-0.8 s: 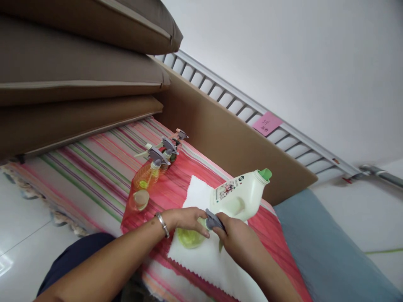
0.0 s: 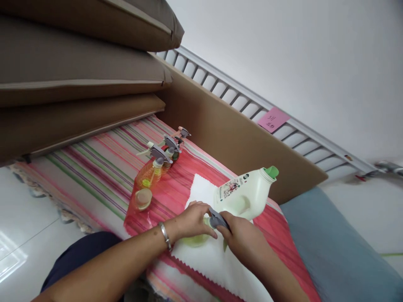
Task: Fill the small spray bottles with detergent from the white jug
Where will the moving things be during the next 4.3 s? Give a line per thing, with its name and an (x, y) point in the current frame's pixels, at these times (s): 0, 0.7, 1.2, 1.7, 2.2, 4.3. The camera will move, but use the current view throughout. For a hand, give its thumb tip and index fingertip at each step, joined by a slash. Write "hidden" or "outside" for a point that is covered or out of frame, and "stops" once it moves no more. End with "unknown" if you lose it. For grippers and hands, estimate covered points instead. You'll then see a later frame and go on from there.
round yellow spray bottle: (201, 230) (201, 232) (200, 232) (200, 230) (201, 229) (294, 266)
left hand: (219, 241)/(215, 221) (219, 242)/(216, 223) (219, 241)/(221, 230) (216, 234)/(220, 224) (210, 239)/(213, 211) unknown
right hand: (221, 225)/(221, 229) (223, 227)/(222, 230) (222, 228)/(221, 230) (224, 228)/(218, 224) (231, 234)/(223, 218) (335, 271)/(331, 267)

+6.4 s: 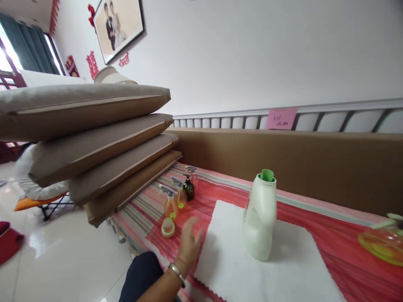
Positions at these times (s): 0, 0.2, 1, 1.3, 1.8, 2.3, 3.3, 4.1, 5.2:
ribbed yellow-green spray bottle: (171, 209) (167, 208) (222, 253) outside outside outside outside (250, 294) hidden
grey trigger spray head with tube: (167, 191) (166, 191) (198, 201) (236, 252) (223, 240) (226, 256) (246, 272) (220, 248) hidden
left hand: (200, 229)/(198, 219) (175, 202)/(171, 198) (210, 224)/(215, 217) (253, 287)/(259, 268) (243, 254)/(240, 268) (251, 277)/(247, 288) outside/(261, 276) (242, 263)/(238, 247) unknown

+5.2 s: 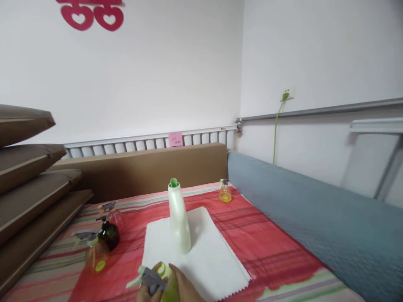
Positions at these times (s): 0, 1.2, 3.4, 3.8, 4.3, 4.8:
ribbed yellow-green spray bottle: hidden (160, 281) hidden hidden (165, 292) (167, 292)
grey trigger spray head with tube: hidden (149, 267) hidden hidden (154, 288) (158, 288)
white detergent jug with green spout: (179, 217) (179, 217) (171, 220) (186, 225) (190, 248) (195, 284)

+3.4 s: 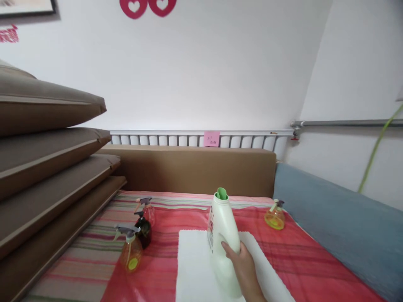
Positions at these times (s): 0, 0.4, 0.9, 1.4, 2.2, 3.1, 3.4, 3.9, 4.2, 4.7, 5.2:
white detergent jug with green spout: (224, 245) (261, 267) outside outside outside outside outside outside outside outside outside
right hand: (224, 240)/(227, 242) (272, 268)/(272, 271) unknown

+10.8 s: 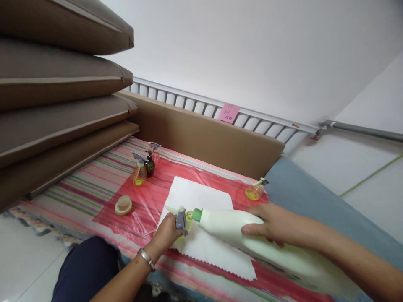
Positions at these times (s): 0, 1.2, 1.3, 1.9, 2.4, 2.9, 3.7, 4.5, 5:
ribbed yellow-green spray bottle: (186, 228) (186, 229) (184, 228) (180, 226) (182, 225) (184, 221) (216, 239) (215, 246) (229, 253)
grey trigger spray head with tube: (180, 220) (181, 219) (179, 220) (173, 216) (173, 216) (173, 213) (196, 196) (216, 205) (220, 212)
white detergent jug with green spout: (255, 239) (254, 240) (253, 242) (254, 247) (221, 201) (220, 206) stops
left hand: (185, 232)/(184, 220) (185, 232)/(185, 221) (185, 232)/(185, 219) (184, 227)/(181, 207) (185, 228)/(180, 208) (187, 222)/(178, 210) (219, 204)/(204, 182) (236, 208)/(223, 191) (238, 217)/(232, 213)
right hand: (241, 229)/(247, 230) (241, 230)/(248, 230) (241, 232)/(248, 233) (263, 222)/(272, 243) (230, 205)/(231, 212) (251, 224)/(249, 216) (235, 244)/(215, 225) (234, 250)/(211, 228) (229, 236)/(205, 242)

